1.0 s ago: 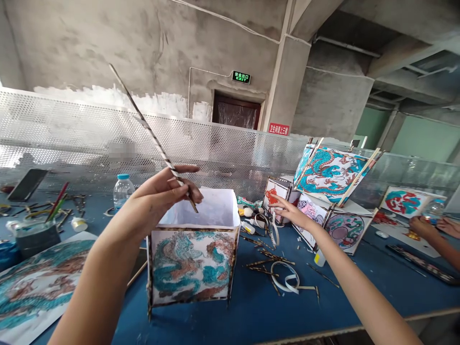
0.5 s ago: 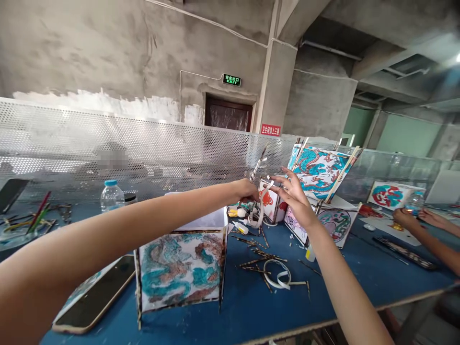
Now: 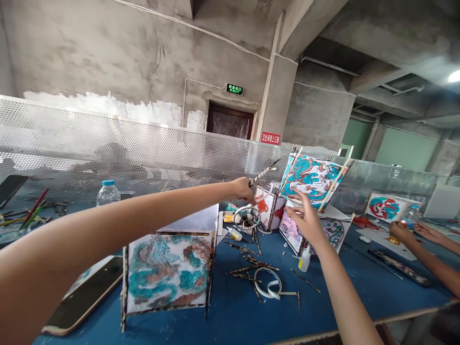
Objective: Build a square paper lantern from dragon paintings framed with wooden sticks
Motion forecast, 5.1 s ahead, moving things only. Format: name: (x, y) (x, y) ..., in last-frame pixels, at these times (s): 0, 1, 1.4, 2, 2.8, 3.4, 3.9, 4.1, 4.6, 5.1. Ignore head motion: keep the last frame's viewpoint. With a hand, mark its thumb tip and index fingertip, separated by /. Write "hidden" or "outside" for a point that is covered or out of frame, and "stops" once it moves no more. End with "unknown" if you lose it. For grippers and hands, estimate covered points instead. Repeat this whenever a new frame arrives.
wooden stick with white spiral wrapping: (262, 173) (262, 185) (252, 180) (235, 180) (93, 144) (95, 148) (98, 149) (101, 150) (103, 152) (150, 163)
thin white tape roll: (247, 218) (258, 237) (258, 238) (258, 239) (257, 230) (247, 238) (235, 218) (237, 225) stops
left hand: (258, 207)/(252, 194) (250, 204)/(254, 200) (243, 201)/(244, 196) (228, 200)/(228, 196) (102, 181)/(96, 185) (106, 184)/(102, 182) (110, 180)/(102, 187) (110, 182)/(102, 186) (113, 183)/(105, 184) (134, 182)/(141, 185)
right hand: (286, 208)/(290, 190) (262, 218)/(259, 220) unknown

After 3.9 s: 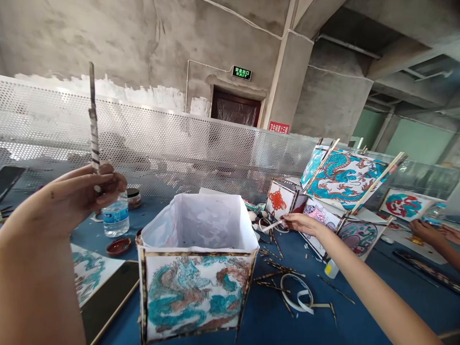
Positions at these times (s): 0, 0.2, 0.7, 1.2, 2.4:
wooden stick with white spiral wrapping: (94, 135) (98, 137) (101, 139) (165, 155) (212, 208)
thin white tape roll: (272, 226) (280, 236) stops
left hand: (113, 178)/(104, 187) (114, 179)/(103, 185) (117, 181)/(108, 182) (146, 181)/(154, 185) (174, 202)/(186, 198)
right hand: (282, 219)/(281, 219) (289, 227)/(282, 217) (282, 201)/(276, 199) (270, 180)/(244, 193) (205, 210)/(206, 217)

